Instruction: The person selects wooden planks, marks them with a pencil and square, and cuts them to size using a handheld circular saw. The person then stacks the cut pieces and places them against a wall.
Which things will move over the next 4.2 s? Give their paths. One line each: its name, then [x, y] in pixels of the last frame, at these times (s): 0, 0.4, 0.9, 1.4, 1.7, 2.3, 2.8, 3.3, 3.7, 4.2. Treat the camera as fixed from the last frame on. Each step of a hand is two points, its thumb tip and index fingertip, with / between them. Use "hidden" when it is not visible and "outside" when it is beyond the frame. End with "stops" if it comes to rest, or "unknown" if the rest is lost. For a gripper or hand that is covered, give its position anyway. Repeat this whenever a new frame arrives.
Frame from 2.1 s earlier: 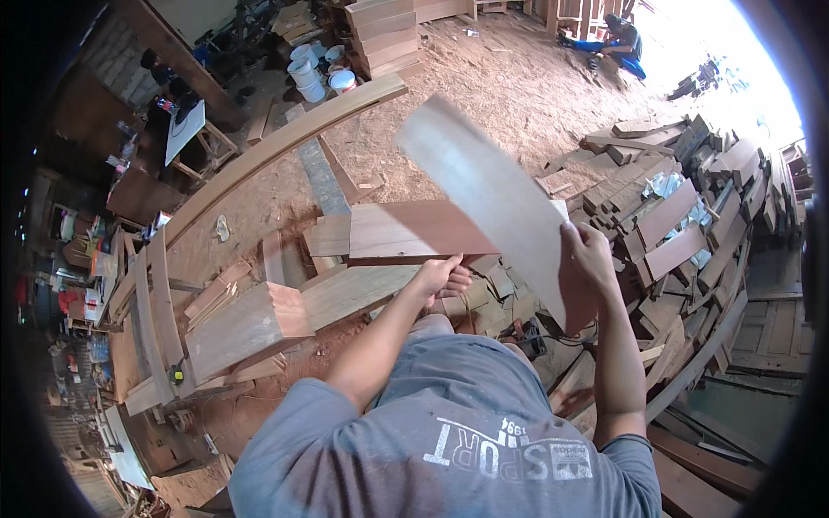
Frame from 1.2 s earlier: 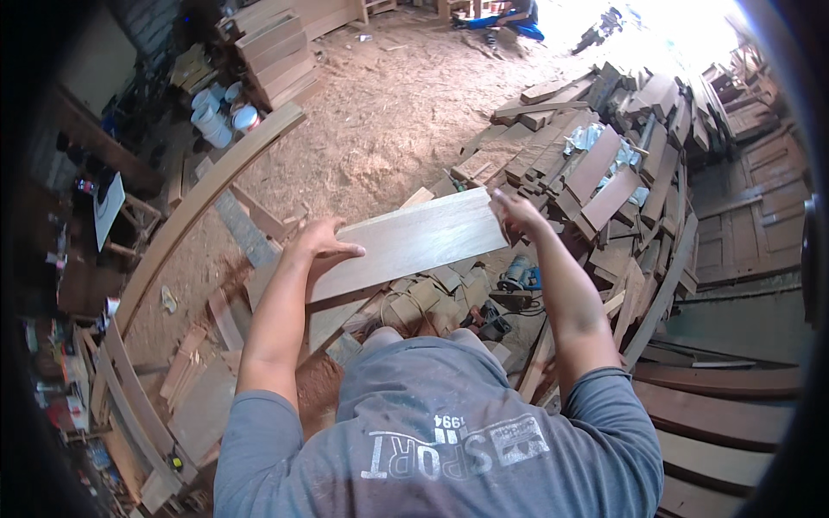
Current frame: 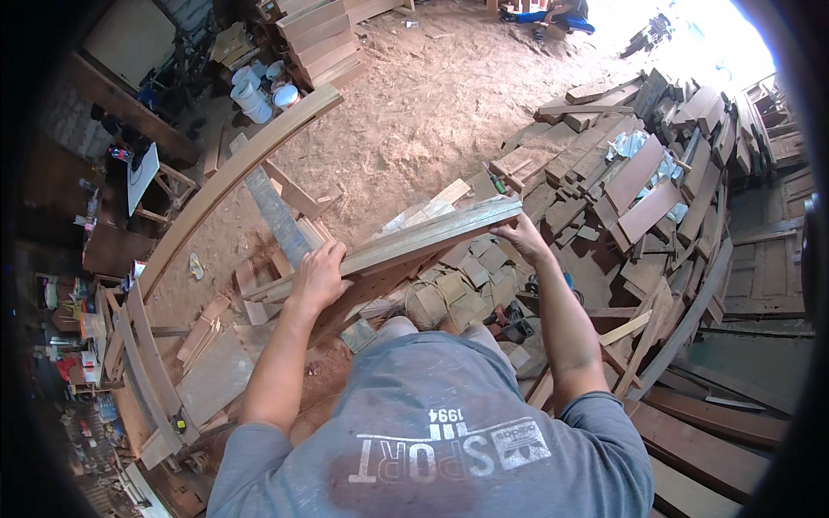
stack of wooden planks: [417, 242] [430, 244] [432, 242] [435, 242] [437, 239] [415, 221] [440, 213] [447, 225] [451, 221] [425, 215]
left hand: [347, 279]/[343, 253] [353, 284]/[355, 247] [348, 279]/[353, 242] [349, 277]/[355, 241] [347, 274]/[353, 237] [350, 286]/[354, 246] [330, 287]/[342, 254] [327, 288]/[335, 253] [330, 287]/[339, 252] [342, 290]/[346, 254]
right hand: [489, 232]/[497, 201] [531, 205]/[498, 197] [520, 204]/[488, 196] [518, 204]/[485, 199] [518, 207]/[485, 199] [529, 209]/[493, 203] [520, 217]/[475, 214] [513, 236]/[483, 216] [517, 231]/[489, 211] [525, 221]/[484, 211]

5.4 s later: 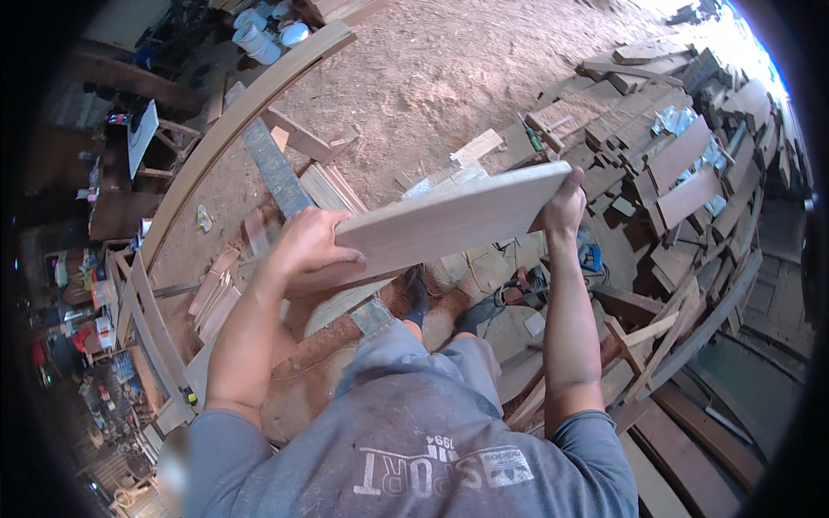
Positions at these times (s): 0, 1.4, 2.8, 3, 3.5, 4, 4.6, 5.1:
stack of wooden planks: [438, 233] [439, 221] [442, 202] [444, 203] [444, 198] [439, 200] [454, 211] [447, 211]
triangular wooden square: [652, 333] [652, 333] [652, 333] [652, 333] [647, 337] [640, 331] [633, 306] [477, 224]
left hand: [357, 263]/[348, 226] [410, 226]/[406, 168] [505, 222]/[527, 188] [511, 224]/[533, 188] [533, 216]/[539, 200] [537, 215]/[540, 202] [522, 192]/[515, 150] [428, 199]/[416, 164]
right hand: [577, 166]/[548, 172] [550, 151]/[552, 182] [633, 373]/[628, 375] [633, 374]/[629, 376] [644, 377]/[644, 380] [625, 373]/[642, 376] [629, 354]/[650, 344] [514, 280]/[539, 252]

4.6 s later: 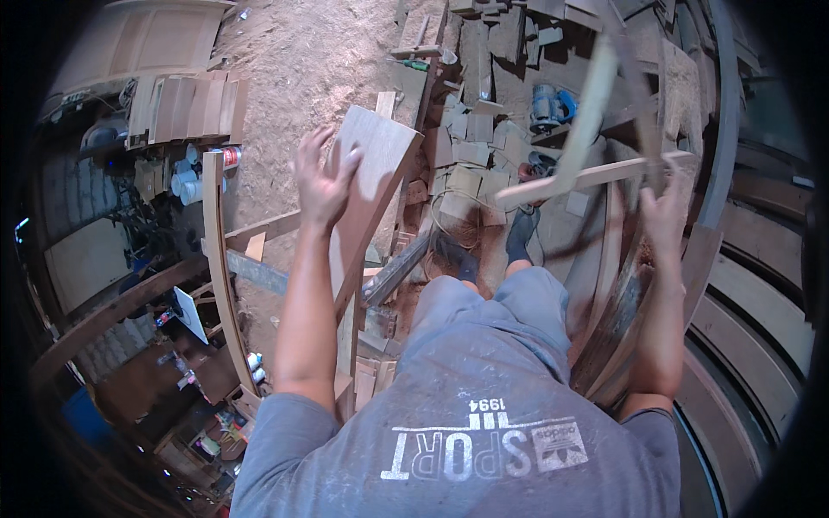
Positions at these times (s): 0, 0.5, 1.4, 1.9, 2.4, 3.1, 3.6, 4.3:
stack of wooden planks: [352, 207] [298, 266] stops
triangular wooden square: [609, 129] [369, 203] [370, 185] [343, 216] [303, 255] [361, 184] [366, 169] [355, 164]
red handheld circular saw: [536, 172] [536, 172] [536, 172] [536, 172] [544, 170] [561, 196] [504, 198] [445, 195]
left hand: [361, 155]/[332, 131] [320, 223]/[304, 203] [349, 216]/[321, 198] [325, 234]/[305, 217] [305, 264]/[283, 247] [342, 216]/[317, 200] [349, 207]/[324, 192] [349, 209]/[323, 194]
right hand: [647, 185]/[664, 155] [430, 220]/[428, 179] [446, 181]/[452, 160] [542, 211]/[550, 214] [510, 177]/[518, 170] [562, 189]/[563, 189] [508, 216]/[510, 183] [448, 213]/[449, 186]

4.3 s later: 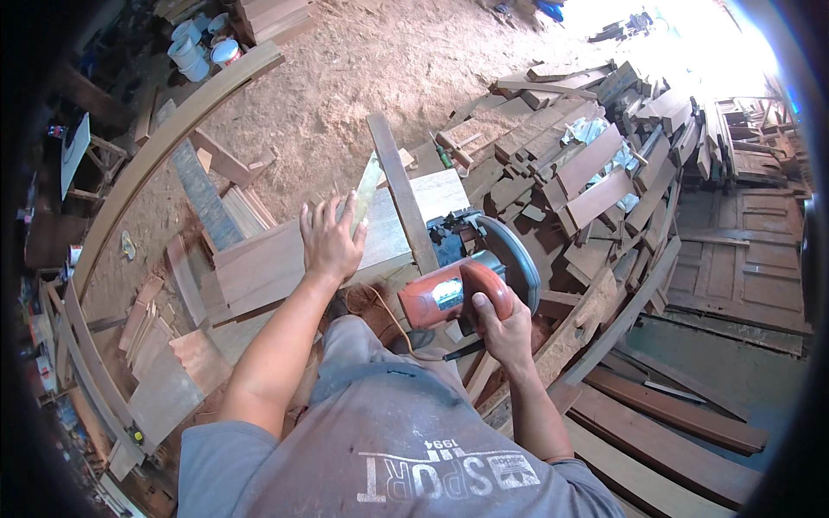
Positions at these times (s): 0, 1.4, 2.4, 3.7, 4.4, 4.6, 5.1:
triangular wooden square: [386, 194] [382, 189] [380, 183] [379, 177] [380, 180] [380, 178] [385, 212]
red handheld circular saw: [466, 280] [459, 250] [445, 227] [433, 204] [419, 177] [420, 175] [520, 278]
right hand: [477, 295]/[479, 277] [460, 260]/[460, 248] [454, 230]/[452, 217] [441, 194]/[438, 189] [426, 157]/[423, 161] [428, 154]/[426, 155] [552, 291]/[534, 289]

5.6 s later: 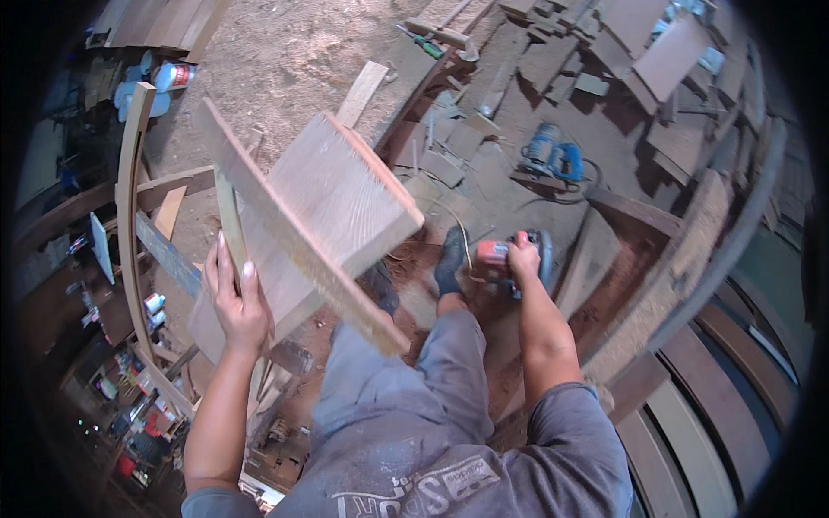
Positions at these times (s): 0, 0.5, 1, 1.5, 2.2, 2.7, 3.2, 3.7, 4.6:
stack of wooden planks: [311, 227] [311, 227] [311, 227] [311, 227] [311, 227] [311, 227] [311, 227] [280, 244] [232, 298]
triangular wooden square: [272, 233] [225, 270] [274, 234] [256, 250] [570, 317] [684, 273] [675, 335] stops
red handheld circular saw: [517, 259] [542, 242] [528, 234] [514, 225] stops
left hand: [247, 266]/[223, 236] [234, 288]/[207, 252] [261, 276]/[234, 246] [275, 243]/[247, 213] [251, 224]/[236, 190] [282, 227]/[248, 194] [291, 236]/[252, 204] [328, 289]/[283, 270] [266, 301]/[224, 296]
right hand: [513, 244]/[519, 245] [509, 237]/[520, 232] [445, 149]/[417, 106] [437, 139]/[471, 108] [602, 296]/[586, 280] [655, 311]/[648, 304] [623, 247]/[620, 239] [395, 157]/[407, 171] [243, 222]/[301, 179]

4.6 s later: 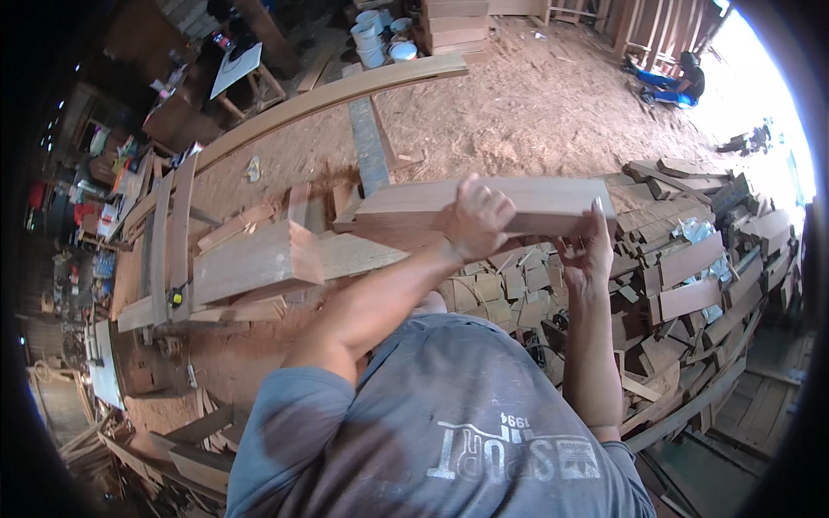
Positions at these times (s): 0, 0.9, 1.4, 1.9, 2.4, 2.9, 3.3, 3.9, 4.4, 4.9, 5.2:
stack of wooden planks: [486, 210] [497, 140] [489, 241] [503, 241] [572, 284] [578, 310] [572, 300] [498, 239] [454, 241] [440, 240] [429, 235]
left hand: [503, 230]/[508, 205] [456, 116]/[435, 123] [464, 257]/[464, 264] [468, 281]/[467, 288] [419, 235]/[396, 211] [523, 211]/[519, 180] [466, 186]/[458, 172] [441, 248]/[441, 261] [395, 269]/[400, 278] [382, 265]/[389, 274] [370, 264]/[377, 272]
right hand: [597, 205]/[586, 212] [596, 218]/[574, 215] [580, 251]/[574, 248] [599, 242]/[592, 240] [656, 317]/[645, 315] [646, 354]/[639, 348] [646, 339]/[638, 337] [600, 256]/[592, 255] [572, 243]/[563, 247] [580, 232]/[575, 239] [568, 226]/[565, 232]

